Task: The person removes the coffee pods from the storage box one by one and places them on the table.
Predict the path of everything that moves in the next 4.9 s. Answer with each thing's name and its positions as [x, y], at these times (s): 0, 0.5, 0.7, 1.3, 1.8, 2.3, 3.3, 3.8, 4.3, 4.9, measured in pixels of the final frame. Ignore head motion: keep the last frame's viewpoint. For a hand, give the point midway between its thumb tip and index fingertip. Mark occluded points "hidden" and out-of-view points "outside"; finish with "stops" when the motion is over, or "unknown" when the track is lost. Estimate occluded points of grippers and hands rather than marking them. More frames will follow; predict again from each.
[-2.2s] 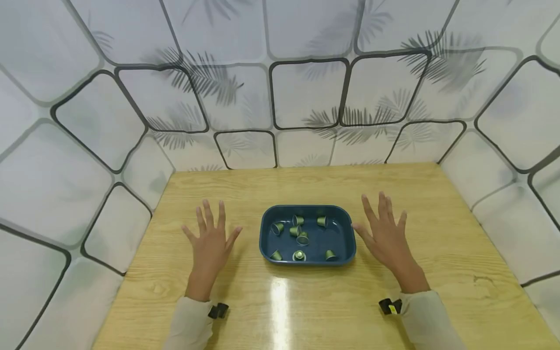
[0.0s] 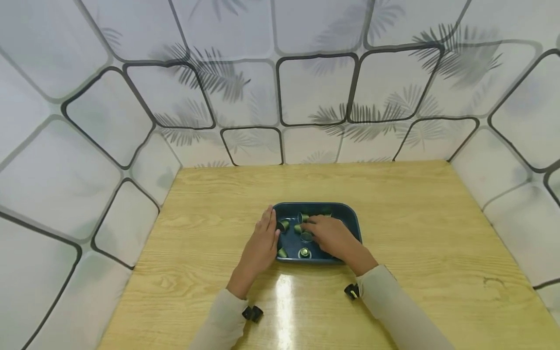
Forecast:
green coffee pod with silver top: [307, 235] [307, 234] [307, 234] [308, 233] [311, 234] [312, 237] [317, 230] [319, 228] [325, 223] [337, 217]
right hand: [306, 233] [303, 231] [304, 231] [308, 235] [310, 235] [310, 239] [315, 229] [317, 227] [324, 224] [336, 217]

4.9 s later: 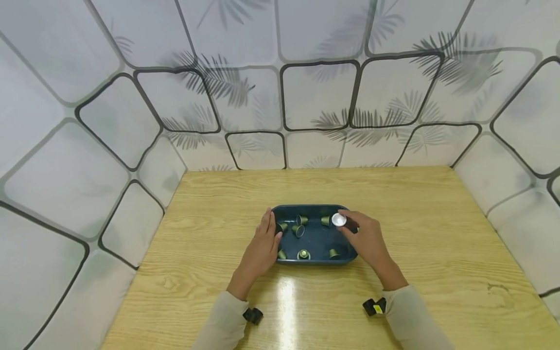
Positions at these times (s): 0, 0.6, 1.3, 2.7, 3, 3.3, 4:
green coffee pod with silver top: [339, 220] [353, 214] [365, 209] [367, 211] [366, 213] stops
right hand: [338, 220] [352, 215] [362, 209] [366, 212] stops

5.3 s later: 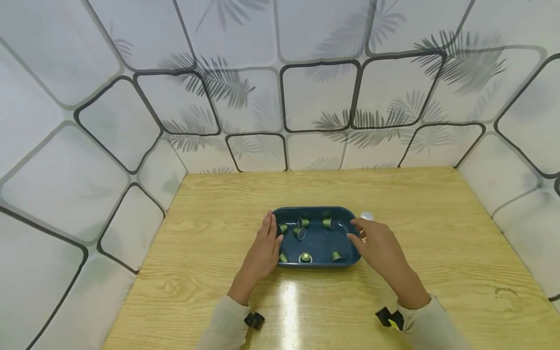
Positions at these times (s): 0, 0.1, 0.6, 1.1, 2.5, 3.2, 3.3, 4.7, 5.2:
green coffee pod with silver top: [305, 258] [305, 258] [305, 258] [305, 258] [305, 256] [304, 255] [304, 254] [311, 246] [314, 244]
right hand: [349, 230] [344, 231] [323, 241] [315, 245] [302, 260] [300, 253] [300, 253] [307, 247] [309, 243]

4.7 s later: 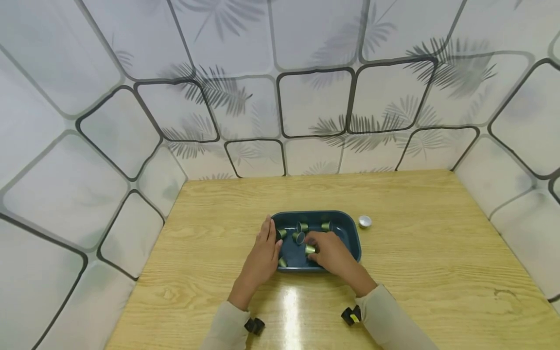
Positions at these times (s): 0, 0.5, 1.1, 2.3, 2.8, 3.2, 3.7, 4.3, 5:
green coffee pod with silver top: [310, 250] [312, 247] [314, 245] [332, 238] [340, 238] [347, 235] [355, 232] [367, 230] [382, 226]
right hand: [305, 250] [307, 246] [312, 247] [330, 239] [338, 239] [345, 237] [354, 234] [366, 230] [380, 227]

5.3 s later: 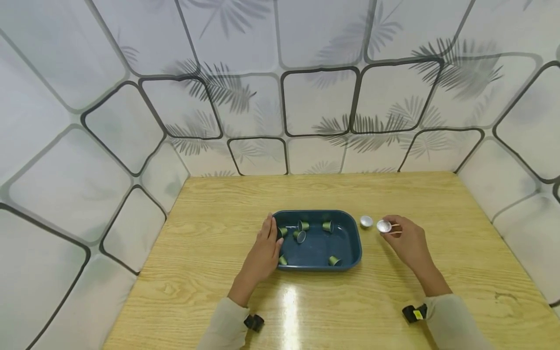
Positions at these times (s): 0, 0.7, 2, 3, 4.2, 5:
right hand: [382, 226] [380, 224] [383, 225] [373, 225] [340, 252] [343, 255]

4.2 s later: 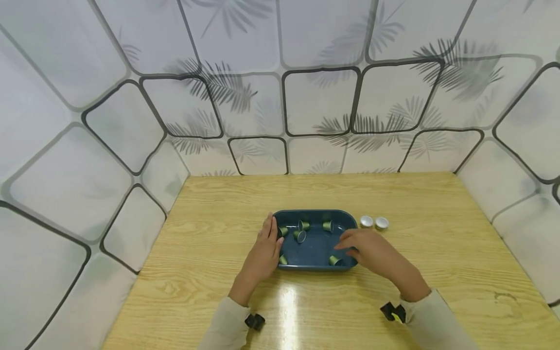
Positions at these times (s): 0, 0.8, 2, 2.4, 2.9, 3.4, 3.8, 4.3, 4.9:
right hand: [341, 252] [343, 254] [332, 261] [329, 260] [327, 252] [325, 251] [324, 250] [328, 249] [327, 253]

